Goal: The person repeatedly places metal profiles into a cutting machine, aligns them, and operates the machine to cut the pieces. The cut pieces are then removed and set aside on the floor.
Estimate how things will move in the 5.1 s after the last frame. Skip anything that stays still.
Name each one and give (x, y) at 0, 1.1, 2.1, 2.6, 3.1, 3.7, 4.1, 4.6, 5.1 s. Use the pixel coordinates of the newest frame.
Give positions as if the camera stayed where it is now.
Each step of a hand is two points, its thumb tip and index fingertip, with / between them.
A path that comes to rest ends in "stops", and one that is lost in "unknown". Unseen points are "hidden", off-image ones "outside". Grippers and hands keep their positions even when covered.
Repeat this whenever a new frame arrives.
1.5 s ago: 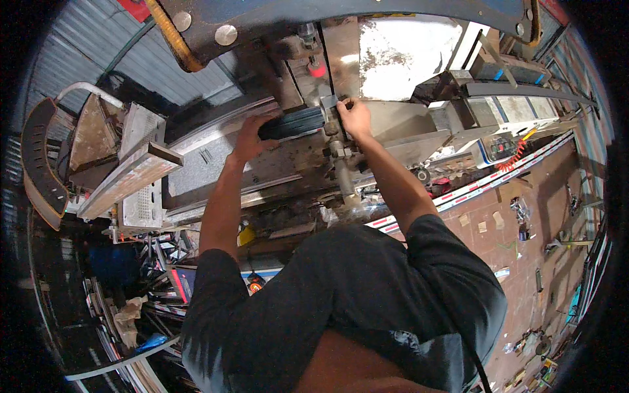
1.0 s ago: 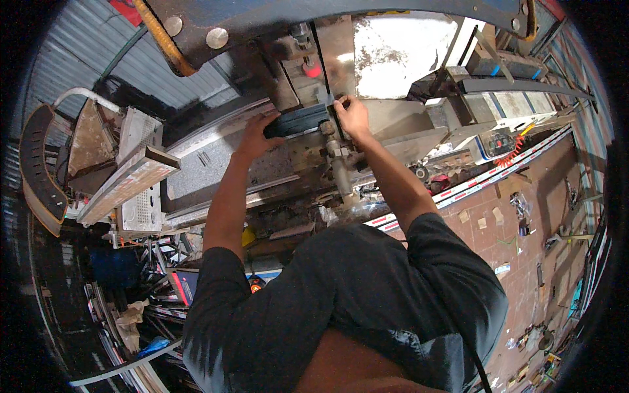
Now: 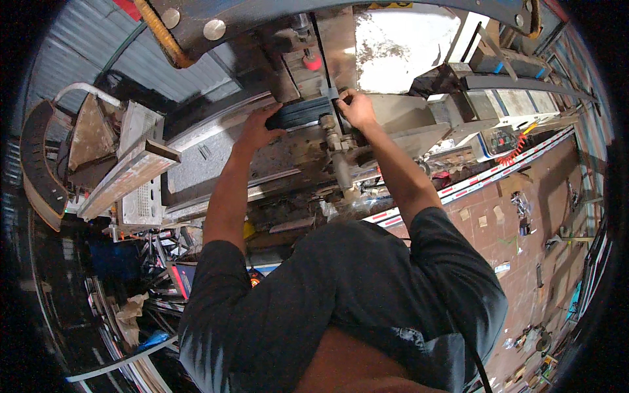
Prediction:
right hand: (339, 102)/(343, 99) (286, 151)/(287, 123) (295, 169)/(302, 153) (292, 168)/(294, 150) (351, 128)/(350, 131) (350, 132)/(352, 133) (348, 132)/(349, 132) (350, 140)/(351, 137) (352, 152)/(352, 143)

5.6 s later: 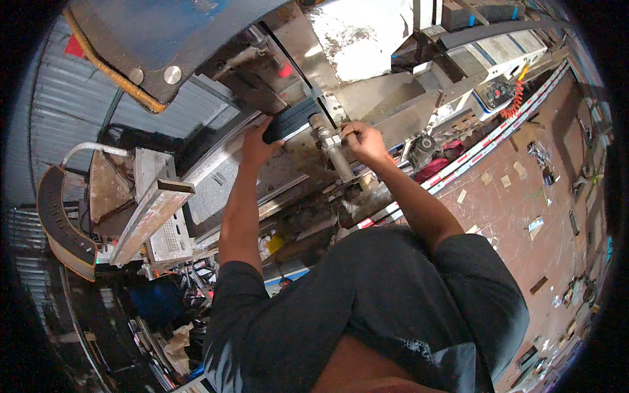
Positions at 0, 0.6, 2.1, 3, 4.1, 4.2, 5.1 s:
left hand: (283, 145)/(270, 117) (282, 147)/(270, 121) (279, 140)/(270, 118) (278, 193)/(247, 184) (278, 312)/(274, 313) stops
right hand: (348, 137)/(345, 127) (321, 111)/(326, 94) (292, 160)/(286, 131) (304, 139)/(301, 129) (300, 157)/(294, 130) (297, 153)/(290, 127) (301, 160)/(291, 134)

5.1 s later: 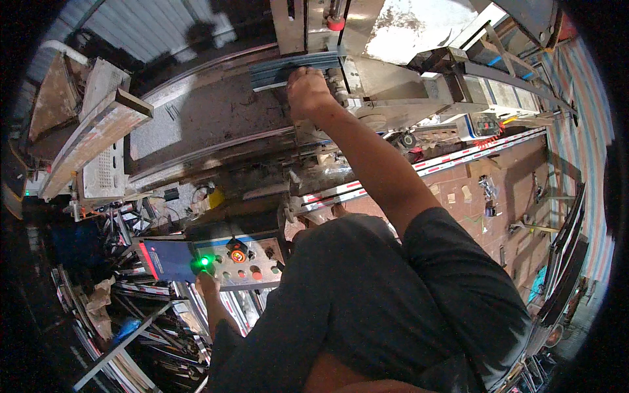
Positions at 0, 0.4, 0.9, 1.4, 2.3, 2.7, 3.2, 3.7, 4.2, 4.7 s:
left hand: (212, 276)/(205, 275) (212, 275)/(207, 276) (211, 275)/(205, 273) (212, 277)/(208, 275) (213, 275)/(207, 271) (215, 272)/(211, 276) (243, 310)/(228, 312) (271, 330)/(254, 331) (222, 305)/(207, 302) (185, 228)/(177, 221)
right hand: (300, 111)/(298, 80) (291, 107)/(296, 81) (277, 108)/(284, 73) (266, 108)/(266, 77) (261, 100)/(260, 79) (265, 104)/(262, 78) (256, 101)/(257, 72) (252, 203)/(246, 174) (276, 250)/(272, 229) (276, 247)/(288, 232)

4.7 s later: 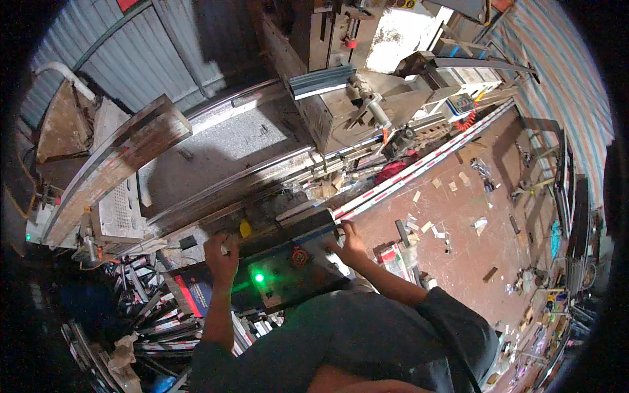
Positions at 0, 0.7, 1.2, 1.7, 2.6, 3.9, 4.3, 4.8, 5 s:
left hand: (233, 245)/(224, 238) (253, 276)/(246, 270) (259, 299)/(251, 293) (216, 278)/(201, 266) (219, 270)/(200, 255) (220, 273)/(204, 255) stops
right hand: (330, 242)/(338, 225) (340, 295)/(336, 276) (337, 294)/(336, 266) (332, 290)/(338, 264) stops

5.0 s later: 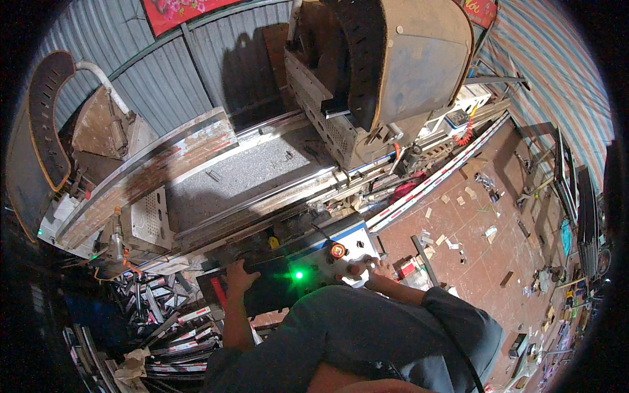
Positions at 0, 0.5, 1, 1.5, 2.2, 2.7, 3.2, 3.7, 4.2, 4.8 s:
dark grey metal profile: (335, 107) (335, 107) (335, 107) (335, 107) (335, 107) (335, 107) (335, 107) (351, 105) (349, 98) (353, 100)
left hand: (260, 275)/(243, 261) (259, 276)/(242, 261) (259, 276)/(242, 260) (259, 276)/(242, 259) (261, 276)/(241, 261) (315, 235)/(294, 220) (315, 260)/(305, 261) (323, 302)/(316, 308) (299, 295)/(297, 308) (308, 225)/(297, 224)
right hand: (367, 283)/(369, 261) (366, 282)/(371, 261) (368, 281)/(384, 263) (369, 286)/(384, 267) (394, 270)/(395, 269) (435, 238)/(436, 238) (411, 145)/(410, 146) (347, 108)/(336, 91) (343, 111)/(337, 105) (336, 113)/(329, 103)

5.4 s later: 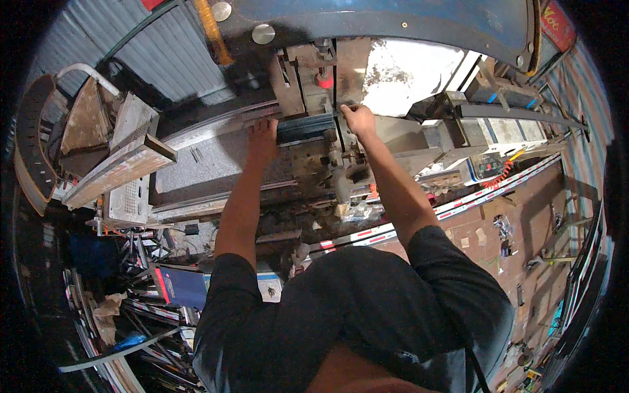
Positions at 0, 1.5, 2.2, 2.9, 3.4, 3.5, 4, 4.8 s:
dark grey metal profile: (303, 129) (379, 248) (470, 301) (492, 300) (486, 282) (481, 284) (477, 279) (471, 308)
small square metal offcut: (352, 106) (515, 264) (465, 376) (437, 344) (458, 320) (449, 312) (432, 328) (432, 328)
left hand: (278, 147)/(276, 120) (369, 267)/(373, 235) (451, 310)/(471, 290) (486, 308)/(484, 305) (484, 288)/(486, 279) (481, 288)/(485, 280) (479, 288)/(485, 274) (475, 302)/(479, 303)
right hand: (341, 107)/(349, 114) (517, 280)/(517, 265) (471, 382)/(469, 375) (437, 346)/(434, 343) (458, 313)/(451, 320) (448, 307)/(441, 315) (429, 317)/(421, 318) (441, 329)/(438, 329)

